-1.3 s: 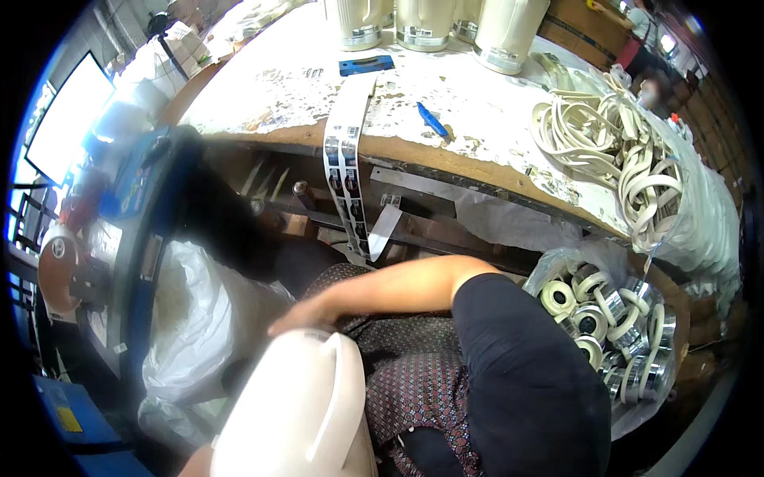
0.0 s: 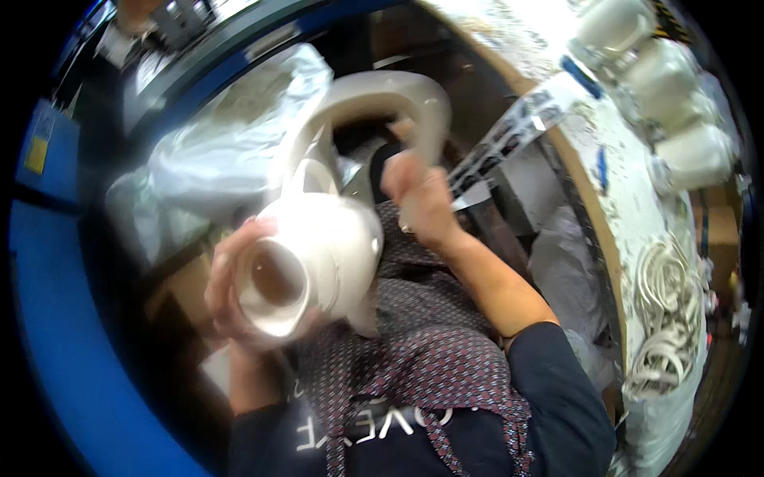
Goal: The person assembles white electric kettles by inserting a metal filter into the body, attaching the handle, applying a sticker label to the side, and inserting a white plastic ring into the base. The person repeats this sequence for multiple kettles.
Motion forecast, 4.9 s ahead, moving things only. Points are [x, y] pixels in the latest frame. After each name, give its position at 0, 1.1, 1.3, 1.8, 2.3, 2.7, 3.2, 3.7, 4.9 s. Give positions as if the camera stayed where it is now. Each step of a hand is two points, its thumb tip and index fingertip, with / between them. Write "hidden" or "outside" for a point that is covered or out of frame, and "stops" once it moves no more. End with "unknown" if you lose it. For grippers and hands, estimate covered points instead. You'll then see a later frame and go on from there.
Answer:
white kettle body: [313, 262] [371, 245] [360, 256] [309, 275] [573, 107] [673, 124] [666, 125] stops
white U-shaped carrying handle: [376, 89] [278, 128] [283, 129] [288, 112] hidden hidden hidden hidden hidden
printed sticker label: hidden hidden hidden hidden hidden hidden [542, 116] [554, 103] [491, 209]
left hand: [325, 303]/[217, 253] [281, 220]/[276, 195] [286, 220]/[284, 194] [243, 214]/[282, 201] [361, 264]/[363, 263] [356, 230]/[358, 224] [358, 243]/[357, 233] [362, 240]/[360, 227] [273, 264]/[264, 257]
right hand: [396, 166]/[397, 192] [359, 207]/[336, 155] [327, 277]/[309, 225] [380, 347]/[400, 306] [664, 170]/[650, 170] [671, 114]/[680, 132] [533, 121]/[542, 108] [535, 106]/[552, 93] [506, 207]/[504, 198]

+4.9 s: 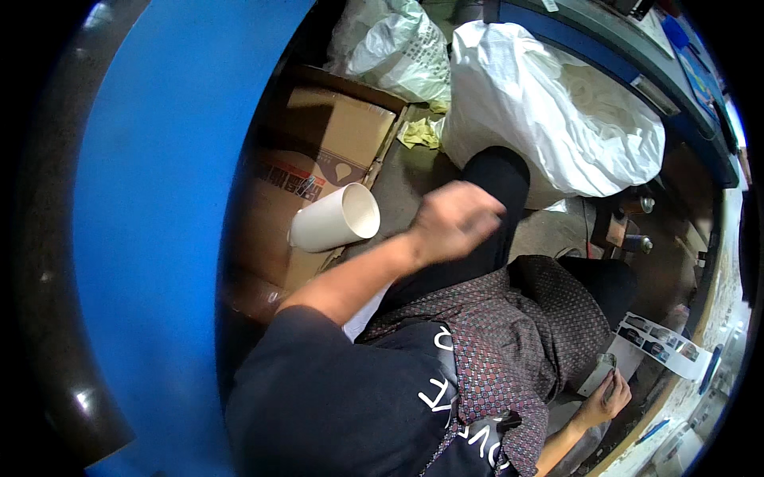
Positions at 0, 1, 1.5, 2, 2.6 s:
white kettle body: [334, 218] [647, 228] [602, 237] [596, 237] [589, 238]
printed sticker label: [606, 365] [635, 348] [614, 322] [551, 312] [544, 305]
left hand: [491, 222]/[495, 210] [557, 285]/[611, 248] [544, 328]/[570, 312] [547, 296]/[535, 292] [536, 293]/[533, 251]
right hand: [613, 376]/[619, 371] [627, 301]/[675, 322] [617, 331]/[622, 335] [558, 325]/[564, 326] [570, 320]/[590, 314]

